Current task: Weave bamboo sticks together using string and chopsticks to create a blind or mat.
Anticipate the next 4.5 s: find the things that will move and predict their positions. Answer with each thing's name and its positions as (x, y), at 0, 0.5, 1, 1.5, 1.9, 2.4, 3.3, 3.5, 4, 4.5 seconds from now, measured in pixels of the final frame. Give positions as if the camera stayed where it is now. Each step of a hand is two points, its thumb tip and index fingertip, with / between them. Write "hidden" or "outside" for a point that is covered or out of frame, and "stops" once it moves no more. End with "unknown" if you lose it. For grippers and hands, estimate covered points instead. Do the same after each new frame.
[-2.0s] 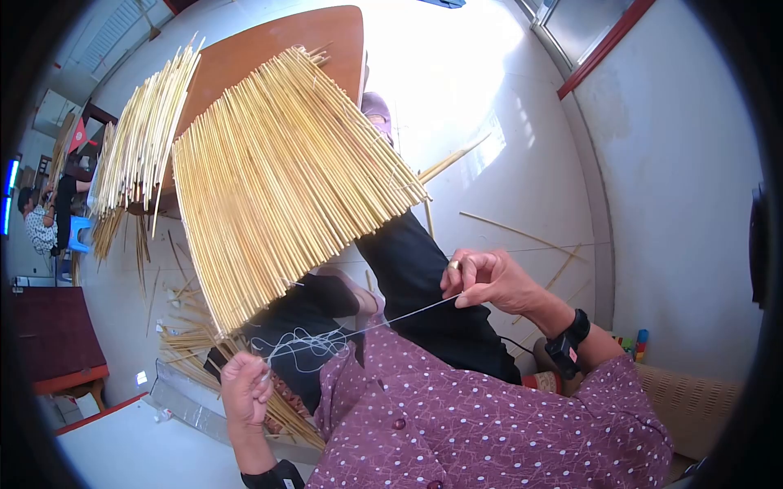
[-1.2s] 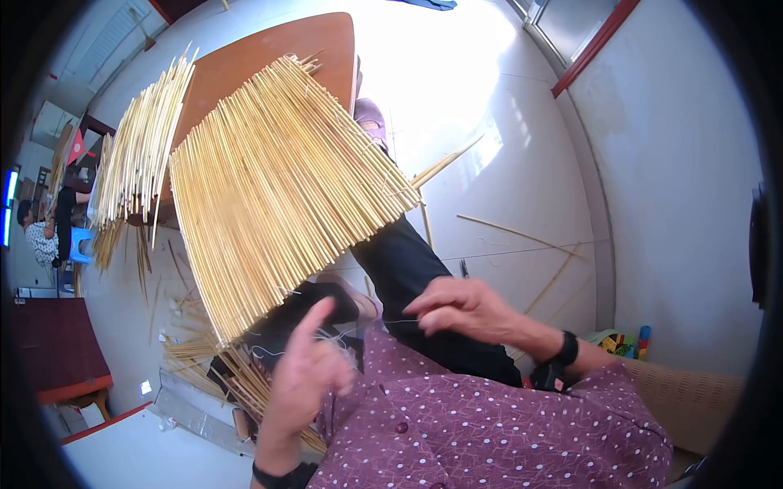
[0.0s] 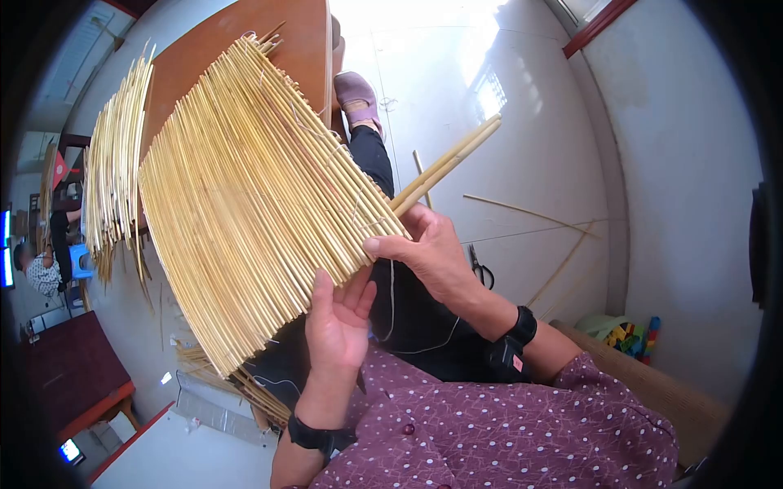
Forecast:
woven bamboo stick mat: (251, 199) (237, 223) (217, 252) (225, 245) (230, 239) (216, 249) (214, 266) stops
white string: (391, 320) (376, 325) (437, 322) (446, 324) (454, 314) (366, 325) (445, 322) stops
left hand: (315, 273)/(335, 256) (331, 307)/(348, 276) (313, 322)/(307, 293) (328, 320)/(326, 298) (334, 320)/(330, 292) (312, 327)/(308, 299) (311, 342)/(310, 313) stops
right hand: (376, 239)/(375, 216) (360, 283)/(358, 277) (339, 314)/(332, 310) (337, 314)/(332, 309) (346, 311)/(338, 307) (368, 319)/(363, 318) (348, 318)/(347, 321) (346, 316)/(345, 320) (342, 312)/(341, 317) (339, 312)/(338, 316)

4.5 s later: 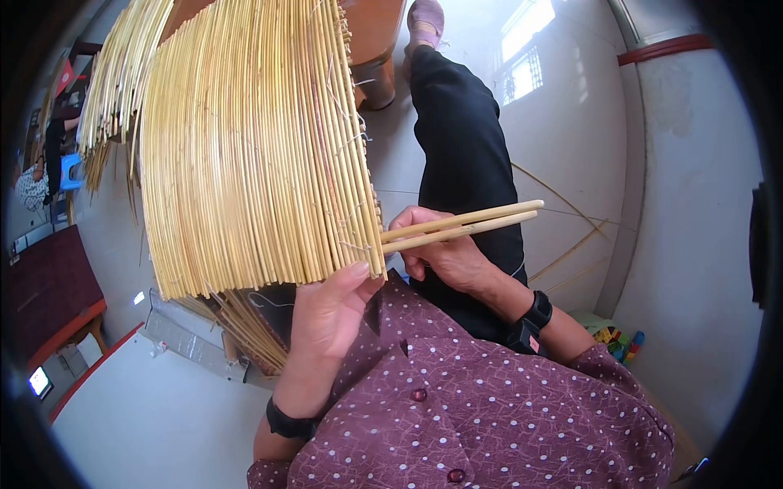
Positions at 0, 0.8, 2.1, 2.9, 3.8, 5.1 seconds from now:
left hand: (361, 264)/(353, 230) (358, 261)/(354, 226) (360, 264)/(362, 251) (358, 267)/(358, 244) (365, 272)/(369, 247) (371, 276)/(377, 249)
right hand: (396, 236)/(390, 242) (399, 241)/(390, 244) (395, 246)/(388, 249) (386, 242)/(386, 252) (382, 246)/(376, 251) (380, 252)/(376, 257)

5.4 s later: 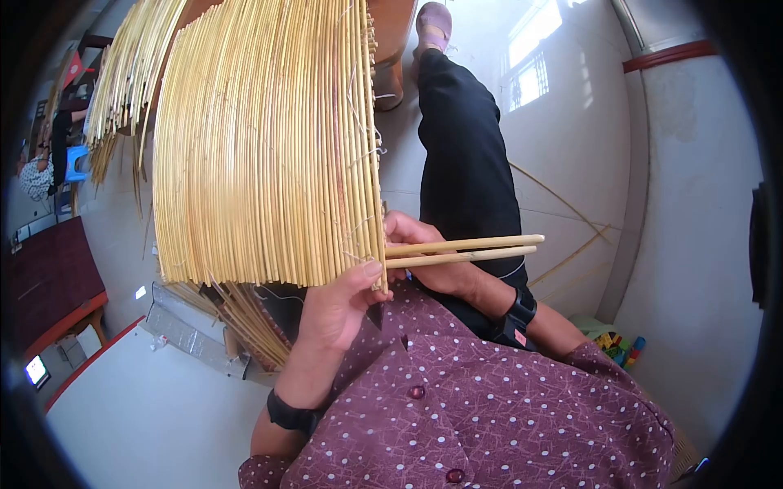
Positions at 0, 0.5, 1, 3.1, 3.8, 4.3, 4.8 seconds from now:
woven bamboo stick mat: (268, 142) (253, 137) (256, 138) (255, 157) stops
white string: (516, 269) (395, 276) (460, 275) (458, 162) (444, 206) (412, 136) (414, 135)
left hand: (369, 264)/(371, 239) (361, 255)/(361, 238) (372, 249)/(366, 229) (359, 262)/(355, 241) (357, 265)/(354, 244) (366, 264)/(353, 234) (364, 268)/(358, 241)
right hand: (382, 247)/(376, 241) (420, 310)/(411, 284) (374, 243)/(373, 236) (658, 1)/(664, 5) (553, 70)/(540, 66) (380, 243)/(363, 238) (386, 247)/(368, 243)

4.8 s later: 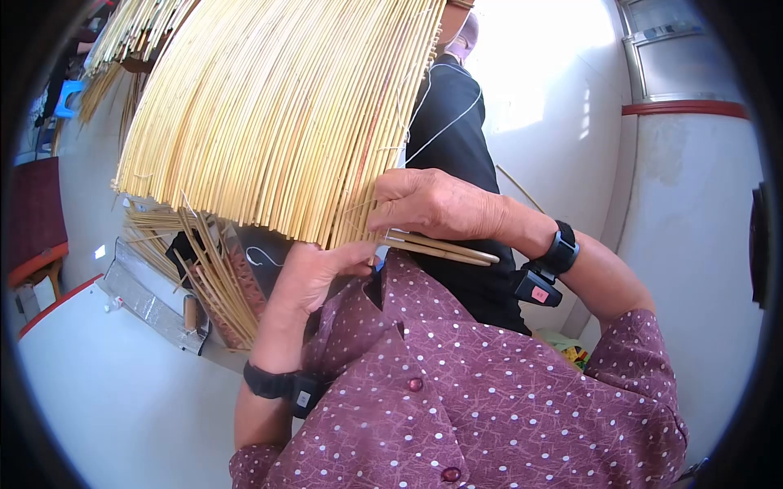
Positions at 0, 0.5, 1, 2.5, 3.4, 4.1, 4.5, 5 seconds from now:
woven bamboo stick mat: (279, 112) (281, 114) (282, 113) (278, 115) (278, 115) (280, 103) (285, 92) (303, 86)
white string: (450, 123) (444, 130) (464, 145) (456, 156) (450, 159) (453, 156) (460, 153) (442, 177)
left hand: (369, 245)/(363, 218) (374, 244)/(370, 222) (374, 241)/(370, 222) (375, 239)/(371, 220) (371, 234)/(365, 207) (366, 232)/(359, 203) (366, 235)/(362, 208) (365, 241)/(368, 227)
right hand: (398, 227)/(381, 219) (423, 217)/(412, 209) (417, 240)/(436, 235) (415, 248)/(422, 241) (397, 257)/(403, 252) (381, 242)/(388, 241) (377, 245)/(376, 234) (485, 245)/(477, 244)

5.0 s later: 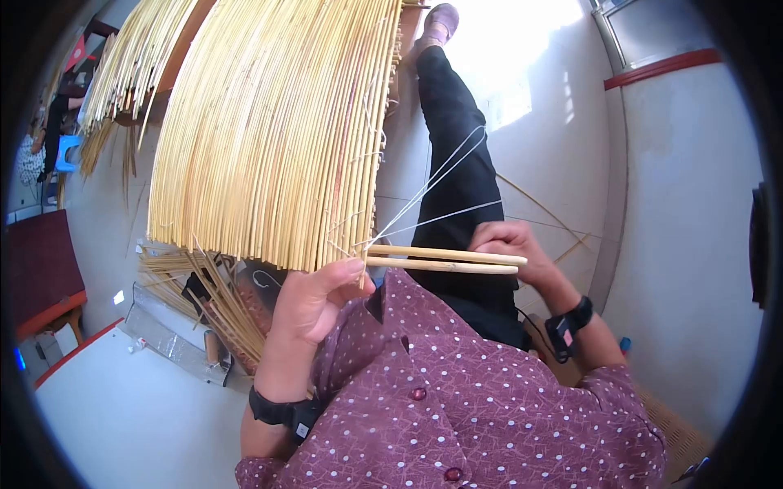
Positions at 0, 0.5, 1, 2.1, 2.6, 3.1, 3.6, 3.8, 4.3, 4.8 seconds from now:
woven bamboo stick mat: (275, 128) (287, 123) (286, 127) (283, 127) (287, 125) (298, 105) (290, 86) (290, 83) (260, 112) (271, 113)
white string: (426, 189) (435, 173) (435, 216) (448, 223) (463, 239) (480, 255) (446, 239) (441, 236) (448, 266) (383, 225)
left hand: (355, 263)/(358, 250) (361, 265)/(366, 249) (355, 268)/(365, 254) (363, 262)/(363, 245) (363, 263)/(367, 248) (332, 255)/(335, 242) (295, 247)/(302, 230) (298, 246)/(303, 234) (296, 244)/(302, 232) (322, 251)/(326, 236)
right hand: (478, 250)/(471, 249) (387, 247)/(382, 246) (407, 245)/(402, 241) (550, 193)/(549, 199) (556, 223)/(556, 224) (573, 258)/(572, 260) (548, 255)/(541, 254) (548, 245)/(540, 241) (603, 283)/(598, 285) (441, 219)/(422, 223)

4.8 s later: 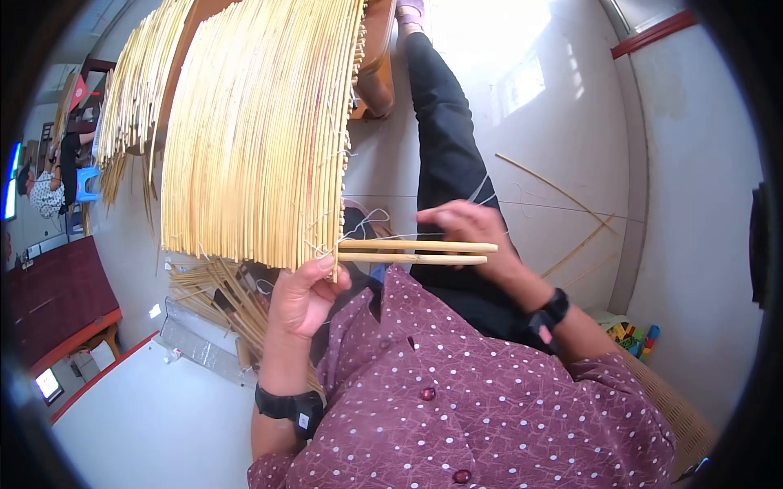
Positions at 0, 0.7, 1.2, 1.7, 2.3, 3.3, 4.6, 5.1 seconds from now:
woven bamboo stick mat: (259, 134) (256, 139) (248, 142) (257, 148) (258, 151) (257, 153) (263, 153) (263, 153)
white string: (385, 226) (459, 206) (484, 235) (430, 153) (467, 183) (466, 182) (472, 182) (473, 181)
left hand: (324, 259)/(329, 243) (341, 260)/(342, 238) (327, 260)/(326, 238) (340, 263)/(339, 241) (351, 260)/(343, 236) (331, 255)/(346, 243) (362, 256)/(359, 233) (364, 254)/(361, 232)
right hand: (442, 216)/(425, 220) (522, 166)/(529, 183) (615, 206)/(617, 211) (382, 214)/(374, 231) (394, 183)/(399, 204) (379, 192)/(384, 212) (400, 190)/(406, 208) (404, 187)/(407, 208)

